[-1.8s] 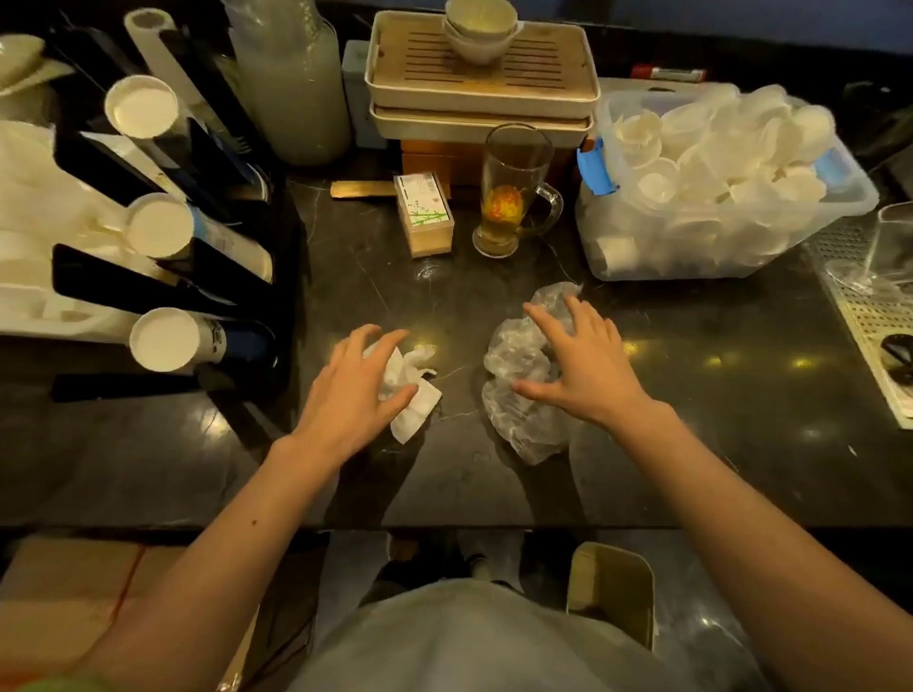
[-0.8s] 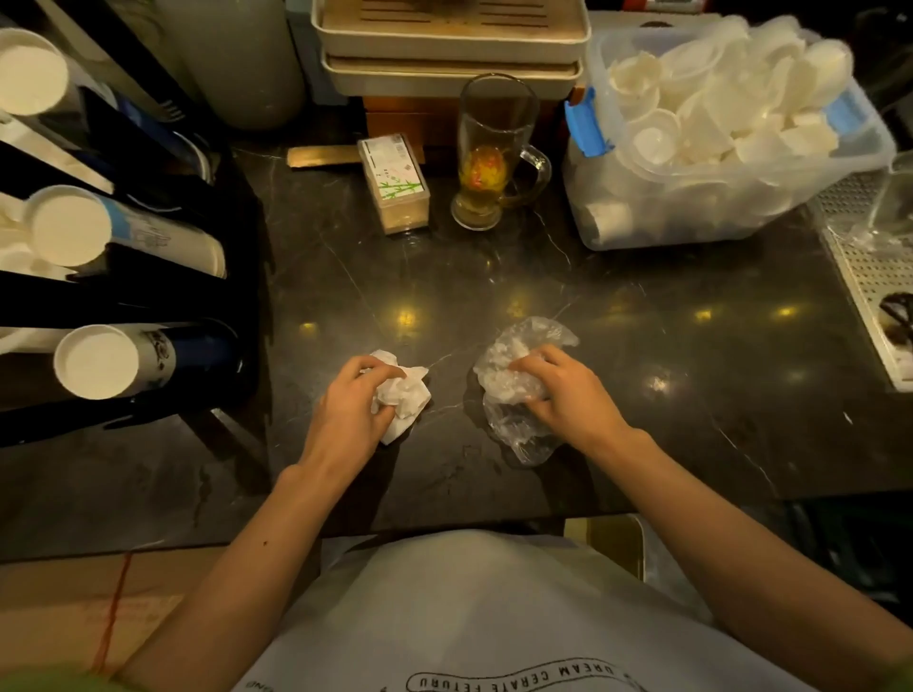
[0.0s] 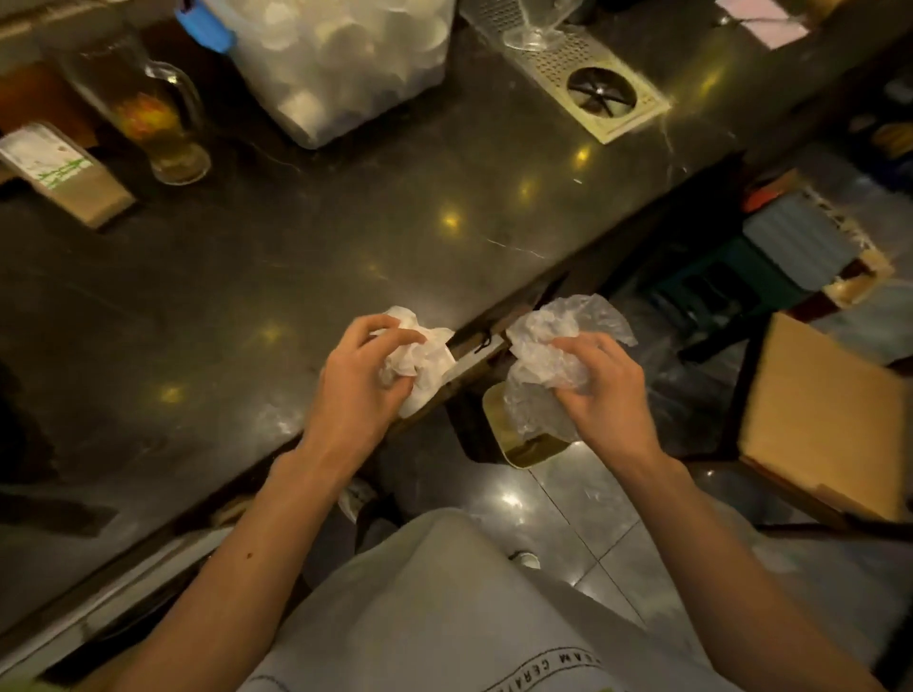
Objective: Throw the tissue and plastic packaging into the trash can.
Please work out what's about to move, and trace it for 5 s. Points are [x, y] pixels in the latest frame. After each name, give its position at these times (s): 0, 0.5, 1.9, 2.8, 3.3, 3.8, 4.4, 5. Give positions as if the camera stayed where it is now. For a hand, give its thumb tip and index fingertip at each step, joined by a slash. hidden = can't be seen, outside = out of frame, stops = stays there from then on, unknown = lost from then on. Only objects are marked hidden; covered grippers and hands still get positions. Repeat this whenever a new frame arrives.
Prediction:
crumpled white tissue: [418, 358] [687, 465] [561, 425] [514, 410] [514, 405] hidden hidden hidden
clear plastic packaging: [549, 357] [761, 464] [604, 422] [532, 419] [535, 414] [540, 423] stops
left hand: [409, 374]/[420, 342] [650, 466]/[667, 438] [555, 428]/[540, 419] [506, 412]/[498, 401] [507, 419]/[498, 404] [547, 406]/[541, 404] [674, 369]/[658, 361] outside/[908, 342]
right hand: [551, 379]/[551, 346] [757, 495]/[761, 458] [604, 432]/[601, 411] [532, 428]/[535, 414] [532, 431]/[532, 416] [564, 413]/[562, 397] [701, 378]/[701, 355] outside

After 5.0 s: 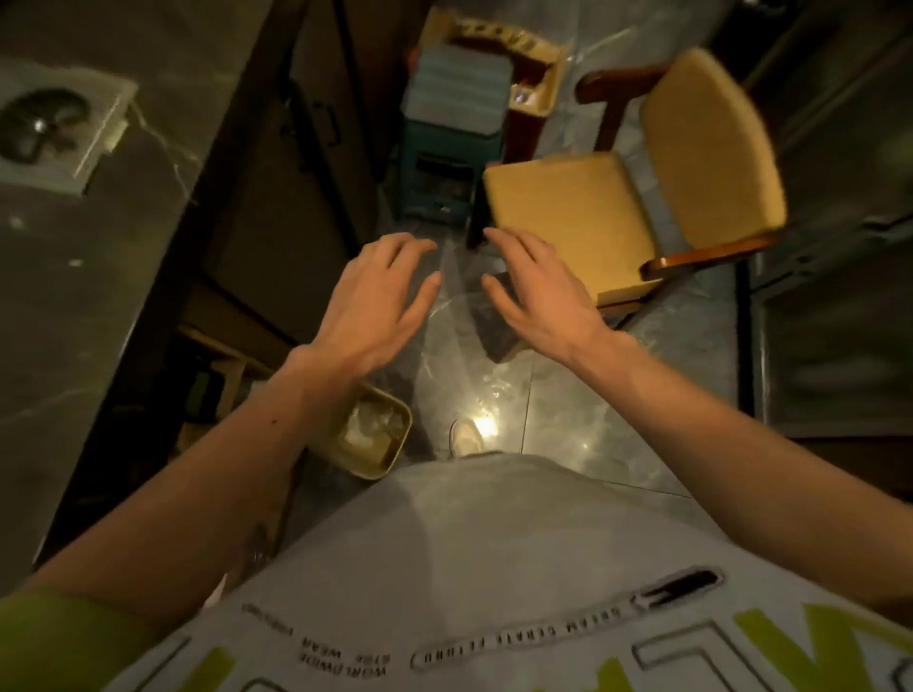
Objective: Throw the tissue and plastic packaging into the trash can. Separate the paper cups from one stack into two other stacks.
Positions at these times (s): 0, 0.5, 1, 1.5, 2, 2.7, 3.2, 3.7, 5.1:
left hand: [435, 275]/[430, 244] [843, 245]/[842, 197] outside outside outside outside outside outside outside
right hand: [485, 278]/[489, 231] outside outside outside outside outside outside outside outside

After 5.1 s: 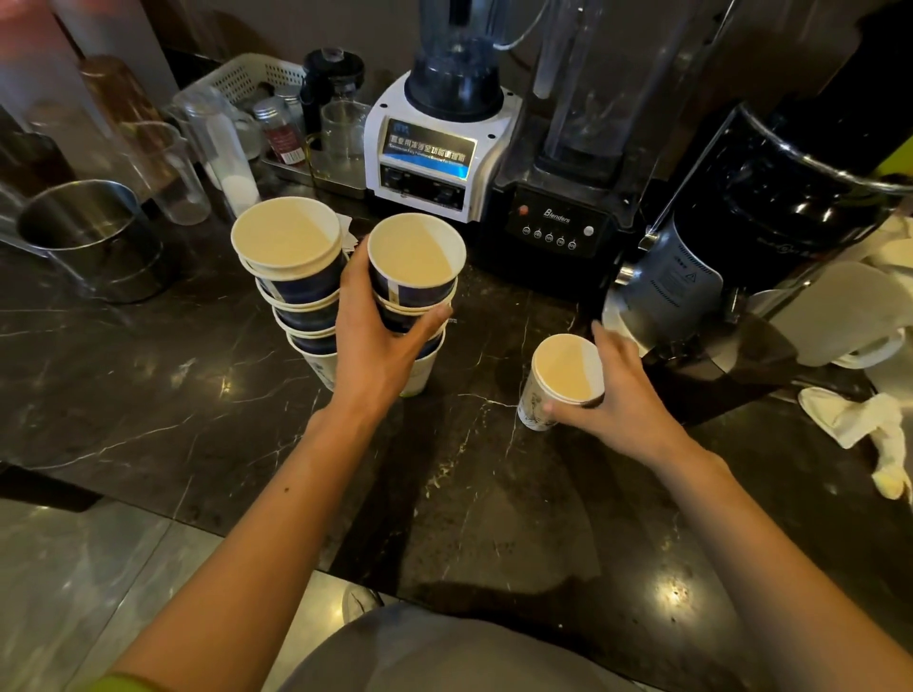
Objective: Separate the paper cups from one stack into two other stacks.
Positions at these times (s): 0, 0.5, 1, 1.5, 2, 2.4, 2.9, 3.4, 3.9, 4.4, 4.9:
white paper cup: [559, 382] [549, 402] stops
blue paper cup: [415, 278] [429, 274] [553, 247] [502, 339] [509, 377] stops
white paper cup: hidden hidden [413, 283] [413, 283] [407, 287] [443, 229] [613, 309] [570, 383] [583, 388] stops
blue paper cup: [410, 315] [410, 315] [410, 315] [410, 315] [410, 315] [410, 315] [410, 315] [410, 315] [422, 327] [563, 218] [521, 315]
left hand: [443, 307]/[377, 239] [455, 321]/[389, 249] [442, 321]/[374, 260] [440, 330]/[370, 263] [442, 329]/[374, 265] [442, 329]/[378, 264] [437, 330]/[370, 265] [445, 346]/[389, 284] [451, 381]/[403, 308] [448, 382]/[388, 309] [452, 381]/[402, 316]
right hand: [538, 396]/[589, 310] [403, 292]/[444, 199] [553, 244]/[610, 180] [490, 341]/[525, 276] [444, 313]/[434, 309] [521, 201]/[514, 204] [685, 310]/[674, 305] [580, 415]/[571, 404] [448, 347]/[441, 343] [611, 216]/[605, 209] [491, 335]/[479, 311]

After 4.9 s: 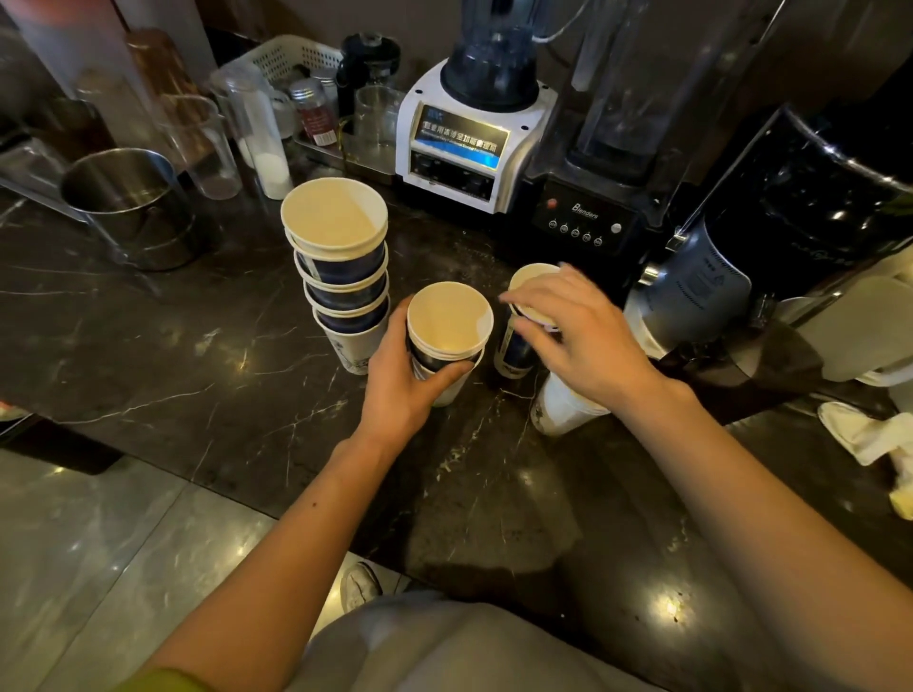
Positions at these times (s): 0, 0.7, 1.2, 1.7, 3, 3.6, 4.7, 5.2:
white paper cup: [449, 320] [582, 247] [604, 360] [602, 355] hidden hidden hidden hidden
white paper cup: hidden [479, 327] [479, 327] [449, 322] [591, 365] [592, 363] hidden hidden
blue paper cup: hidden hidden hidden hidden [450, 337] [521, 227] [565, 295] [565, 295]
white paper cup: [449, 390] [449, 390] [449, 390] [449, 390] [449, 390] [449, 390] [496, 342] [693, 293]
left hand: [471, 364]/[425, 297] [488, 373]/[443, 305] [465, 365]/[423, 299] [462, 368]/[425, 302] [463, 383]/[427, 313] [462, 388]/[432, 322] [503, 369]/[461, 286] [429, 289]/[354, 207]
right hand: [513, 319]/[503, 296] [651, 253]/[639, 248] [625, 388]/[615, 382] [477, 355]/[468, 346] [573, 371]/[570, 342] [572, 241]/[567, 215] [518, 364]/[507, 347] [718, 316]/[703, 299]

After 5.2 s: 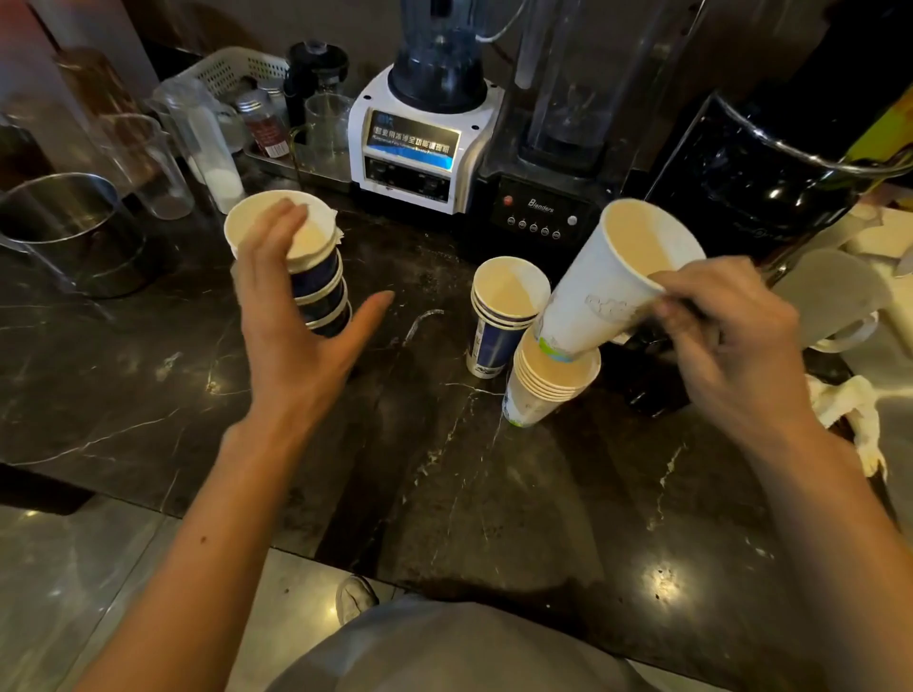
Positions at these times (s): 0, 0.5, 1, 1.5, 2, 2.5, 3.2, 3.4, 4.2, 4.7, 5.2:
white paper cup: [613, 282] [553, 354] [548, 354] [548, 354] [548, 354] [548, 354] hidden hidden hidden hidden hidden
white paper cup: [285, 228] [280, 228] [297, 225] [401, 284] [405, 283] [502, 183] [559, 338] [551, 348] stops
blue paper cup: [314, 275] [297, 277] [310, 270] [399, 334] [401, 338] [404, 313] [404, 313] [404, 313] [541, 175] [471, 291] [471, 291]
white paper cup: hidden hidden hidden hidden hidden hidden hidden hidden [402, 322] [402, 322] [448, 263]
blue paper cup: [322, 304] [311, 307] [316, 302] [398, 363] [391, 368] hidden hidden hidden [379, 362] stops
white paper cup: [324, 364] [331, 366] [335, 367] [400, 414] stops
left hand: [382, 296]/[296, 219] [360, 319]/[243, 229] [352, 317]/[257, 221] [432, 378]/[356, 270] [433, 357]/[383, 286] [427, 352]/[377, 287] [424, 359]/[372, 289] [426, 358]/[372, 288] [426, 367]/[372, 291] [432, 377]/[385, 301] [430, 378]/[388, 303]
right hand: [663, 300]/[649, 285] [558, 390]/[547, 380] [537, 359]/[529, 317] [425, 327]/[415, 314] [425, 326]/[419, 327] [586, 175]/[569, 173] [561, 374]/[554, 367] [549, 376]/[544, 360] [600, 165]/[594, 156] [458, 326]/[442, 294] [500, 252]/[488, 250]

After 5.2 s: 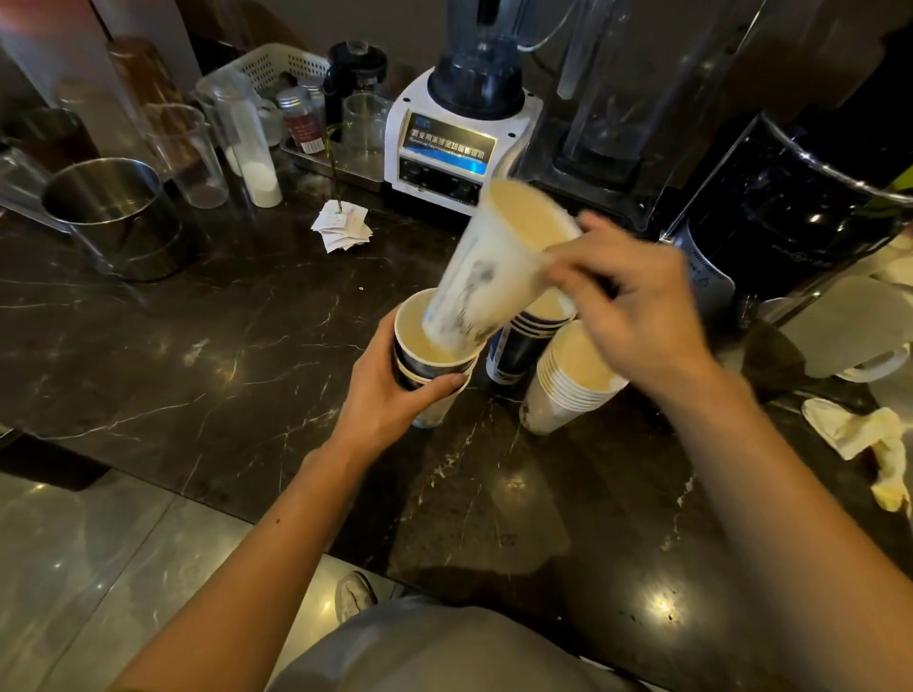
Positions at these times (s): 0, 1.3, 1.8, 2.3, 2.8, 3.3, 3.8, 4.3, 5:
white paper cup: [494, 268] [592, 357] hidden hidden hidden hidden hidden hidden hidden
blue paper cup: [425, 347] [580, 161] [545, 286] [545, 286] [545, 286] [545, 286] [545, 286] hidden hidden
white paper cup: hidden [438, 348] [438, 348] [455, 328] [644, 311] [605, 353] stops
blue paper cup: hidden hidden hidden [446, 374] [446, 374] [450, 365] [590, 178] [542, 282] [550, 283]
white paper cup: [434, 411] [434, 411] [434, 411] [434, 411] [434, 411] [434, 411] [434, 411] [448, 381] [730, 246]
left hand: [460, 380]/[423, 304] [459, 391]/[415, 315] [457, 395]/[414, 317] [464, 400]/[428, 322] [465, 401]/[423, 321] [463, 415]/[427, 339] [456, 414]/[426, 341] [458, 414]/[424, 339] [519, 299]/[485, 227]
right hand: [547, 261]/[533, 258] [644, 173]/[633, 161] [508, 321]/[498, 287] [491, 332]/[483, 333] [690, 327]/[677, 316] [491, 391]/[480, 354] [644, 197]/[631, 181] [540, 318]/[529, 280] [671, 293]/[775, 189]

